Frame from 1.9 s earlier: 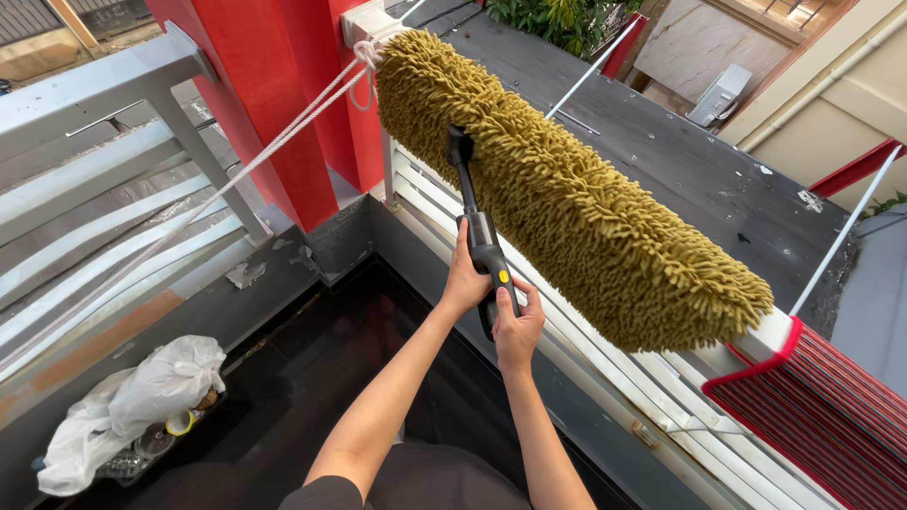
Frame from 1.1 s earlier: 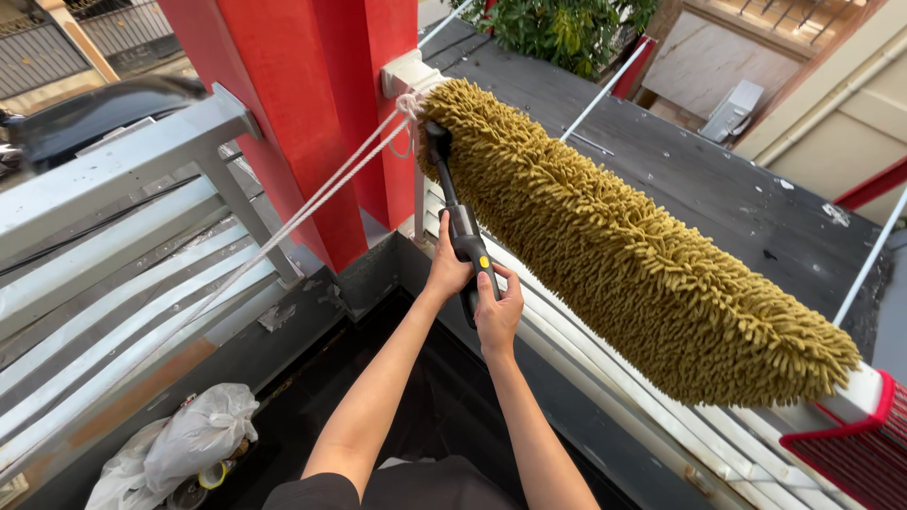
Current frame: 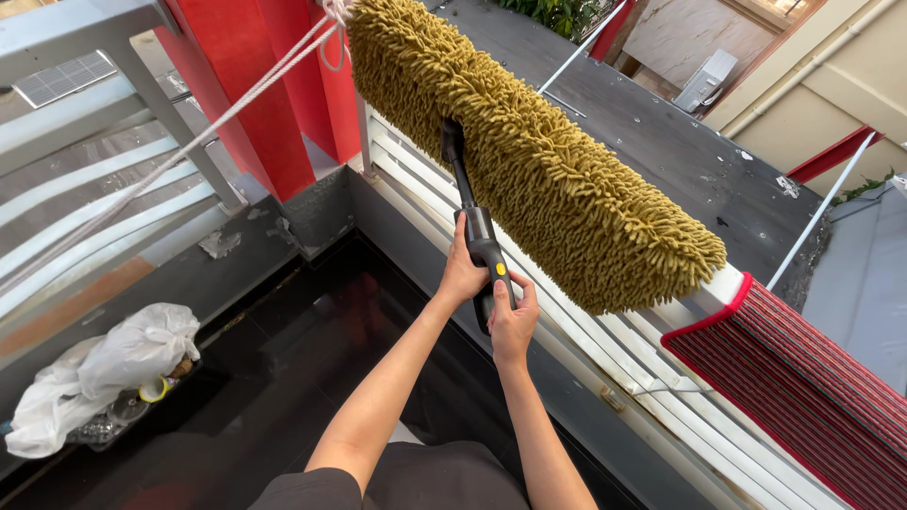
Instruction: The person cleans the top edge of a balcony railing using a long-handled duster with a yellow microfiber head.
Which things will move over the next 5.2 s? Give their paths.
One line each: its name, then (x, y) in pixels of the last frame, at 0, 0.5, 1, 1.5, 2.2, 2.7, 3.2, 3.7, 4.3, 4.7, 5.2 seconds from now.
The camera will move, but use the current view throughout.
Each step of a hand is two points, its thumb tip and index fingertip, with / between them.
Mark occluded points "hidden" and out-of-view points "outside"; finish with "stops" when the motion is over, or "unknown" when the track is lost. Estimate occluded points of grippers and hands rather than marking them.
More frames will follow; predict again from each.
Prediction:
black handheld vacuum cleaner: (480, 232) (481, 240) (428, 177) (388, 146) (433, 198) (471, 239) (455, 229) (396, 163) (367, 133) (392, 160) (450, 219)
left hand: (501, 266)/(458, 210) (501, 274)/(457, 220) (451, 213)/(407, 164) (412, 181)/(371, 135) (456, 229)/(414, 183) (491, 270)/(448, 224) (477, 263)/(433, 213) (421, 198)/(378, 150) (394, 166)/(353, 124) (417, 190)/(377, 149) (474, 250)/(431, 204)
right hand: (499, 280)/(502, 276) (503, 286)/(505, 282) (447, 215)/(448, 214) (400, 174)/(404, 176) (449, 232)/(453, 230) (490, 279)/(491, 276) (475, 270)/(475, 266) (410, 196)/(413, 195) (378, 159)/(383, 160) (405, 188)/(410, 187) (468, 256)/(473, 251)

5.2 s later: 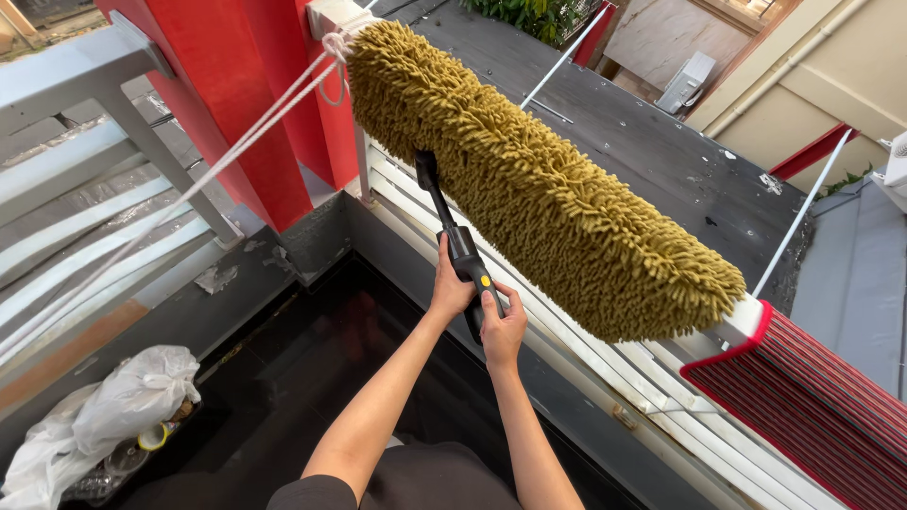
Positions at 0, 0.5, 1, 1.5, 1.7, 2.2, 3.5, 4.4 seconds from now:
black handheld vacuum cleaner: (462, 249) (501, 286) (478, 255) (407, 185) (397, 174) (416, 195) (505, 278) (403, 172)
left hand: (487, 279)/(440, 233) (521, 316)/(473, 266) (500, 288)/(452, 237) (435, 220)/(385, 171) (421, 207)/(375, 158) (440, 228)/(394, 177) (531, 311)/(478, 256) (431, 209)/(381, 154)
right hand: (487, 291)/(489, 283) (530, 337)/(529, 326) (505, 304)/(502, 298) (431, 225)/(431, 221) (417, 210)/(417, 209) (439, 233)/(440, 229) (538, 334)/(536, 322) (428, 215)/(428, 211)

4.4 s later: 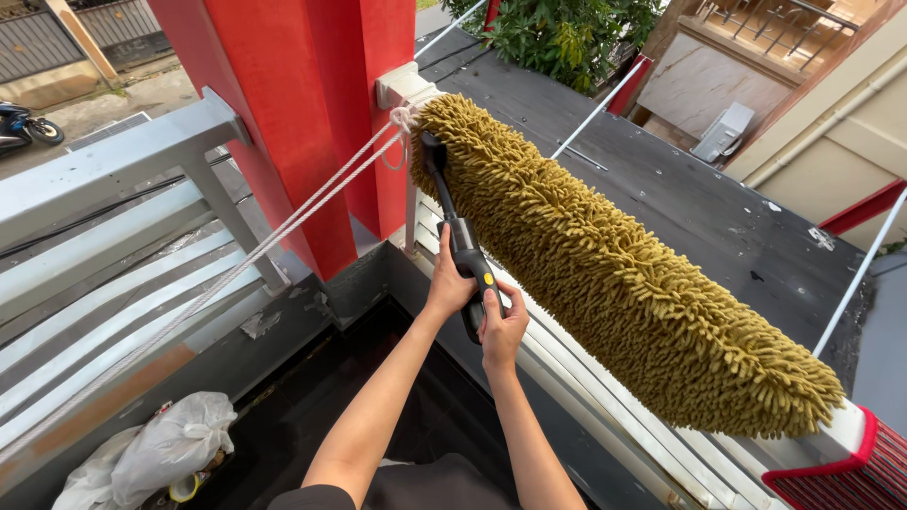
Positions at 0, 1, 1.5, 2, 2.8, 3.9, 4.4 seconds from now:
black handheld vacuum cleaner: (463, 244) (505, 283) (556, 343) (544, 317) (466, 250) (544, 333) (560, 357)
left hand: (488, 277)/(442, 223) (523, 313)/(477, 259) (573, 370)/(522, 327) (565, 343)/(513, 300) (486, 273)/(443, 240) (566, 357)/(511, 313) (581, 384)/(526, 337)
right hand: (490, 289)/(489, 284) (526, 342)/(516, 327) (590, 411)/(582, 396) (574, 382)/(567, 365) (490, 297)/(485, 283) (573, 394)/(565, 378) (590, 424)/(583, 406)

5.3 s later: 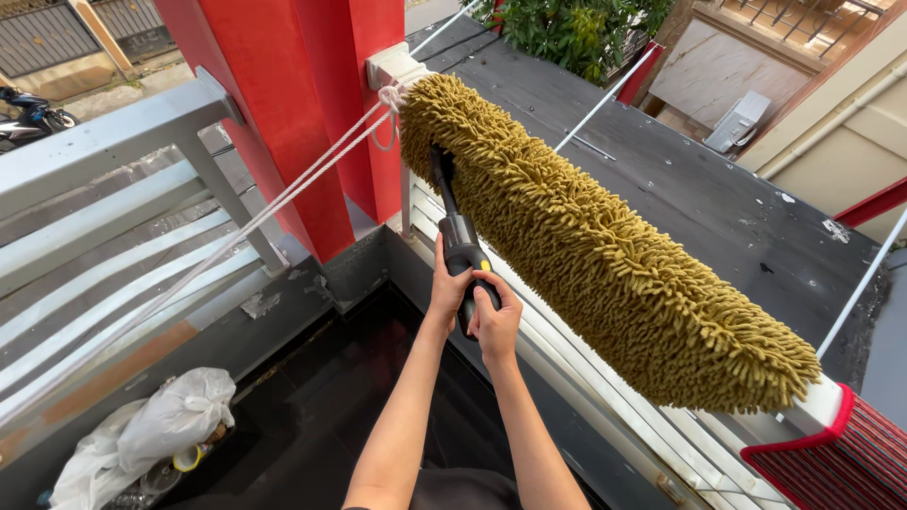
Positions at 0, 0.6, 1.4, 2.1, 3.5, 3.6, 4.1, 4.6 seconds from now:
black handheld vacuum cleaner: (459, 239) (451, 240) (523, 309) (522, 303) (454, 228) (460, 236) (501, 277) (535, 326)
left hand: (478, 264)/(440, 232) (470, 263)/(432, 233) (548, 333)/(494, 293) (546, 328)/(494, 289) (477, 251)/(432, 223) (482, 259)/(437, 230) (525, 303)/(474, 269) (561, 352)/(505, 312)
right hand: (478, 288)/(473, 275) (468, 287)/(463, 274) (553, 367)/(546, 351) (552, 362)/(546, 344) (479, 274)/(473, 260) (485, 281)/(479, 268) (531, 330)/(524, 314) (568, 387)/(560, 368)

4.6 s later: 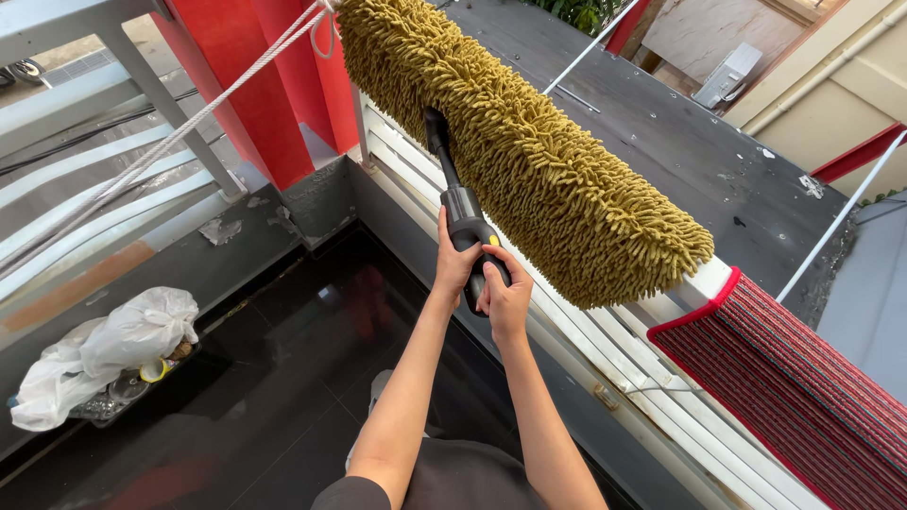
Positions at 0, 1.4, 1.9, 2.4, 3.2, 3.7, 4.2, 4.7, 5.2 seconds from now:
black handheld vacuum cleaner: (463, 213) (370, 116) (373, 115) (407, 146) (434, 177) (404, 138) (373, 107) (382, 115) (415, 150)
left hand: (487, 238)/(442, 207) (393, 143)/(357, 119) (396, 140)/(358, 116) (431, 172)/(389, 144) (458, 205)/(412, 174) (428, 164)/(386, 135) (396, 132)/(358, 104) (406, 139)/(365, 114) (441, 176)/(395, 147)
right hand: (487, 264)/(482, 249) (392, 153)/(387, 142) (393, 151)/(389, 141) (431, 189)/(426, 176) (460, 224)/(454, 210) (430, 184)/(425, 172) (392, 148)/(388, 136) (405, 160)/(402, 146) (442, 200)/(437, 185)

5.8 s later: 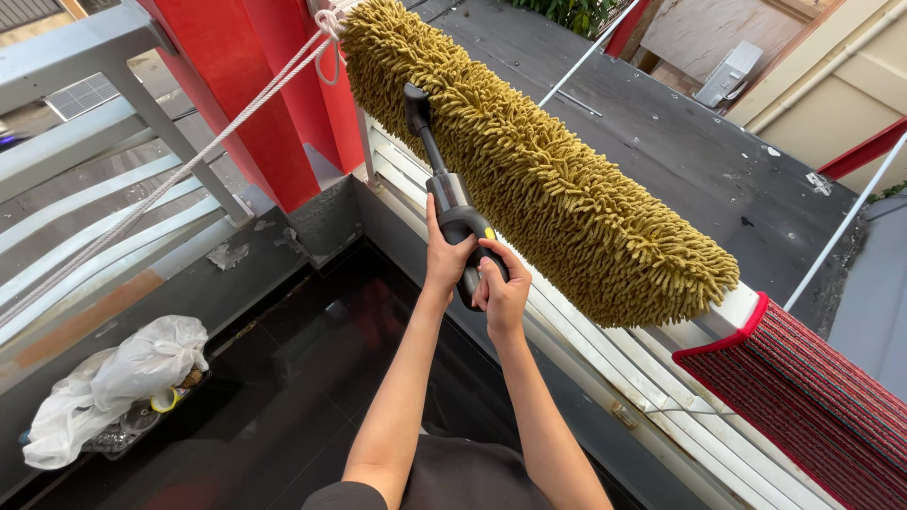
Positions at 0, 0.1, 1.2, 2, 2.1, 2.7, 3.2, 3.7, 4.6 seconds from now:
black handheld vacuum cleaner: (452, 201) (451, 200) (384, 133) (426, 181) (417, 174) (394, 148) (427, 189) (407, 172) (427, 210)
left hand: (481, 230)/(428, 194) (479, 229)/(426, 192) (411, 156)/(367, 130) (452, 213)/(406, 174) (443, 206)/(398, 168) (421, 173)/(375, 143) (453, 224)/(407, 184) (430, 200)/(388, 167) (447, 236)/(407, 205)
right hand: (484, 260)/(479, 243) (482, 258)/(477, 241) (412, 178)/(408, 165) (459, 238)/(455, 223) (447, 226)/(443, 212) (420, 188)/(417, 175) (457, 242)/(452, 228) (430, 215)/(427, 202) (451, 260)/(447, 247)

